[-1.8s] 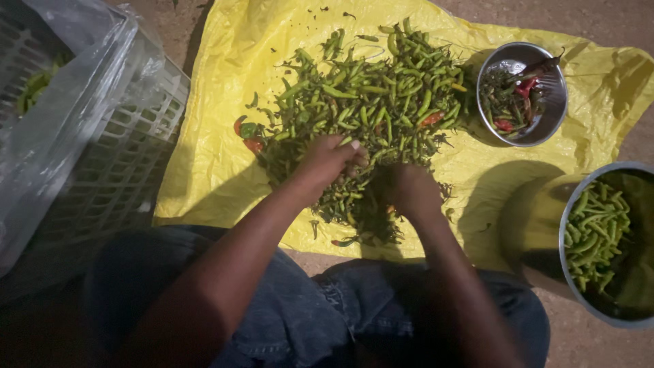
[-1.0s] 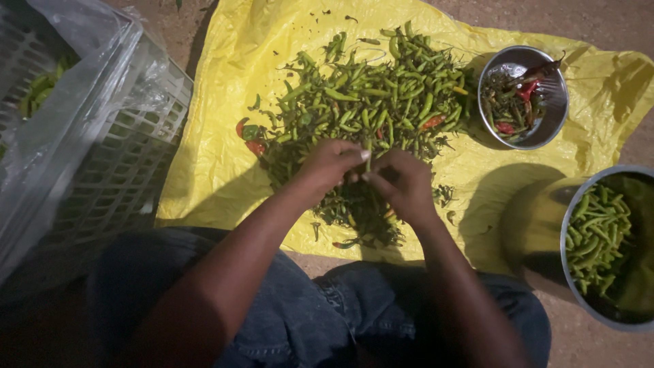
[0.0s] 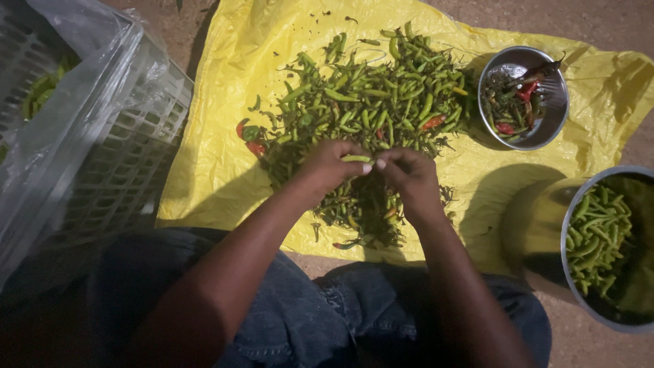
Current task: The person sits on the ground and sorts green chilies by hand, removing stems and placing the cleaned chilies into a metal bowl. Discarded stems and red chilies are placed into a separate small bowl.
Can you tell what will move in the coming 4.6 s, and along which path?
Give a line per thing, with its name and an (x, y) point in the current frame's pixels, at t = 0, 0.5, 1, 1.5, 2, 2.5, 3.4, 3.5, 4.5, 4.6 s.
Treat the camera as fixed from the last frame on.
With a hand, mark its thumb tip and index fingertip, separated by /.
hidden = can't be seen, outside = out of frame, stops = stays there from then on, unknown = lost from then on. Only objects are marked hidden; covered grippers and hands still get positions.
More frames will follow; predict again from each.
handful of green chilies: (356, 158) (356, 162) (361, 158) (364, 157) (362, 147) (339, 137) (364, 161) (363, 159) (346, 139) (346, 139)
left hand: (369, 168)/(368, 159) (369, 172)/(366, 176) (373, 166)/(367, 175) (374, 165)/(367, 174) (370, 154)/(366, 165) (353, 140)/(351, 146) (376, 167)/(382, 165) (372, 162)/(376, 166) (360, 143)/(352, 150) (362, 143)/(353, 148)
right hand: (380, 163)/(379, 162) (381, 169)/(382, 166) (382, 167)/(387, 164) (384, 162)/(392, 163) (436, 143)/(443, 152) (385, 157)/(389, 148) (389, 157)/(387, 153) (389, 156)/(389, 150) (376, 167)/(375, 161) (368, 174)/(366, 166)

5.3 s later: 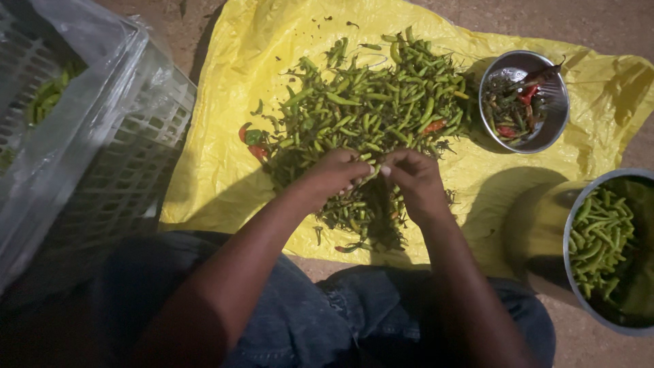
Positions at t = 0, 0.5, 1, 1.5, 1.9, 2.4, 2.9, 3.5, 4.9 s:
handful of green chilies: (366, 164) (364, 162) (368, 162) (369, 157) (366, 157) (362, 158) (329, 136) (341, 139) (349, 150)
left hand: (369, 168)/(364, 175) (374, 170)/(363, 177) (379, 170)/(369, 179) (374, 169)/(370, 172) (377, 169)/(376, 162) (376, 171)/(371, 167) (340, 142)/(337, 132) (358, 139)/(352, 144) (353, 153)/(343, 143)
right hand: (384, 169)/(386, 166) (384, 167)/(390, 168) (390, 166)/(397, 169) (427, 148)/(435, 156) (390, 163)/(388, 151) (391, 165)/(394, 163) (375, 169)/(392, 137) (372, 169)/(373, 153) (372, 180)/(373, 175)

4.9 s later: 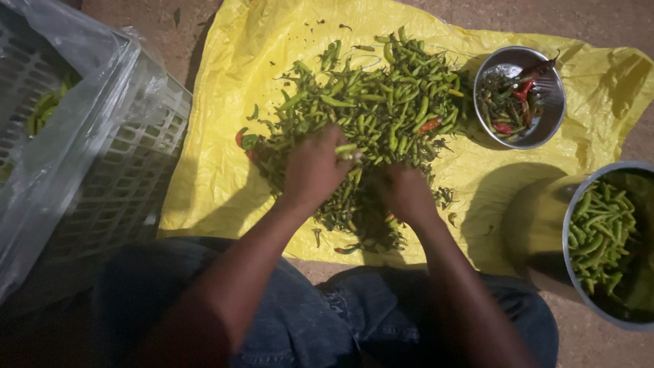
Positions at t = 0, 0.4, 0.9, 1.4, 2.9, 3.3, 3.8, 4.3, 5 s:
handful of green chilies: (346, 151) (346, 152) (358, 173) (355, 157) (349, 153) (351, 153) (354, 155) (348, 144) (352, 154)
left hand: (351, 155)/(340, 145) (358, 154)/(351, 143) (371, 188)/(359, 179) (364, 164)/(363, 170) (369, 156)/(362, 140) (371, 156)/(369, 155) (377, 159)/(369, 150) (367, 152)/(354, 138) (372, 165)/(365, 149)
right hand: (370, 180)/(372, 175) (364, 190)/(370, 180) (381, 173)/(380, 172) (397, 156)/(403, 145) (372, 173)/(372, 174) (373, 175)/(370, 176) (378, 171)/(380, 172) (382, 160)/(391, 161) (388, 164)/(397, 147)

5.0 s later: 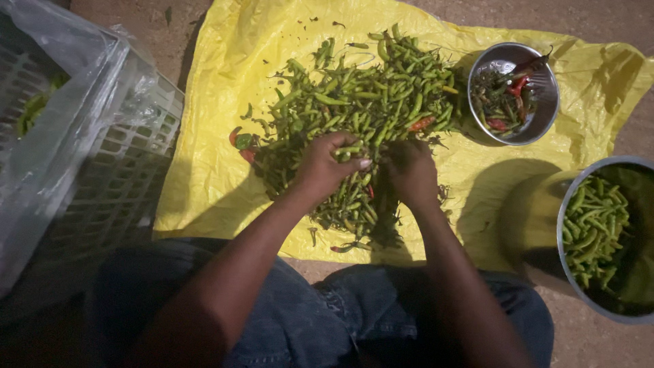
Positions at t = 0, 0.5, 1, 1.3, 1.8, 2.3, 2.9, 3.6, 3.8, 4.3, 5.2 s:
handful of green chilies: (347, 152) (345, 147) (347, 152) (350, 154) (350, 159) (353, 167) (352, 156) (345, 150) (348, 151) (346, 153) (339, 154)
left hand: (367, 163)/(361, 147) (364, 151)/(352, 135) (361, 163)/(351, 148) (367, 165)/(356, 149) (366, 173)/(355, 154) (371, 179)/(364, 167) (365, 168)/(361, 161) (366, 156)/(364, 149) (366, 153)/(345, 139) (362, 161)/(353, 158) (348, 148)/(343, 154)
right hand: (384, 161)/(392, 144) (379, 159)/(384, 152) (372, 165)/(371, 163) (373, 161)/(372, 159) (374, 163)/(371, 159) (377, 165)/(378, 166) (400, 155)/(409, 141) (384, 159)/(386, 153) (363, 174)/(368, 164) (375, 159)/(369, 156) (400, 150)/(408, 156)

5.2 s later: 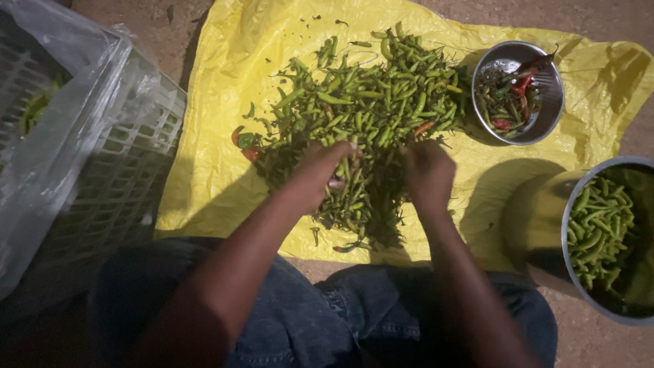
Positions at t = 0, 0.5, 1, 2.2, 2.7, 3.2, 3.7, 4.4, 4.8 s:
left hand: (350, 147)/(345, 153) (353, 146)/(353, 146) (366, 161)/(367, 154) (363, 154)/(359, 160) (355, 145)/(357, 157) (363, 159)/(348, 139) (350, 137)/(344, 135) (345, 136)/(346, 142) (352, 137)/(333, 138)
right hand: (402, 150)/(410, 155) (387, 160)/(389, 159) (370, 167)/(368, 169) (381, 158)/(383, 156) (375, 165)/(379, 166) (370, 163)/(373, 177) (410, 148)/(411, 162) (384, 165)/(389, 160) (387, 156)/(387, 157)

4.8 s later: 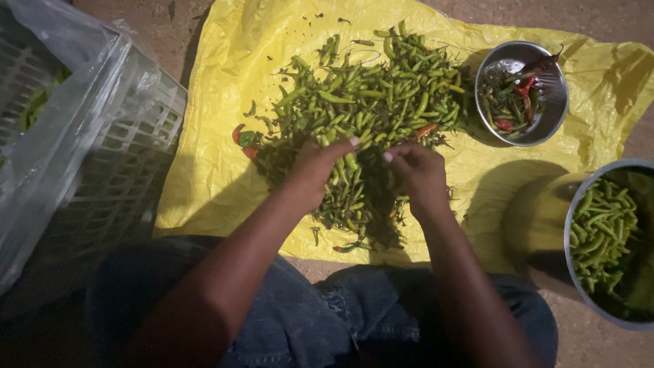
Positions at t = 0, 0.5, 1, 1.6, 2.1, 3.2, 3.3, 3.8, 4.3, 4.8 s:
handful of green chilies: (340, 153) (347, 159) (338, 152) (296, 111) (327, 134) (344, 145) (344, 145) (342, 143) (346, 148) (349, 156)
left hand: (354, 137)/(334, 137) (366, 158)/(355, 142) (348, 145)/(338, 144) (313, 97)/(310, 105) (340, 132)/(325, 135) (364, 156)/(361, 148) (365, 156)/(363, 147) (362, 152)/(354, 149) (364, 155)/(360, 150) (373, 168)/(344, 139)
right hand: (389, 156)/(388, 157) (383, 155)/(375, 161) (394, 160)/(398, 158) (352, 186)/(368, 175) (379, 163)/(377, 155) (371, 170)/(367, 158) (369, 169)/(371, 162) (375, 164)/(374, 161) (369, 172)/(369, 168) (366, 175)/(369, 171)

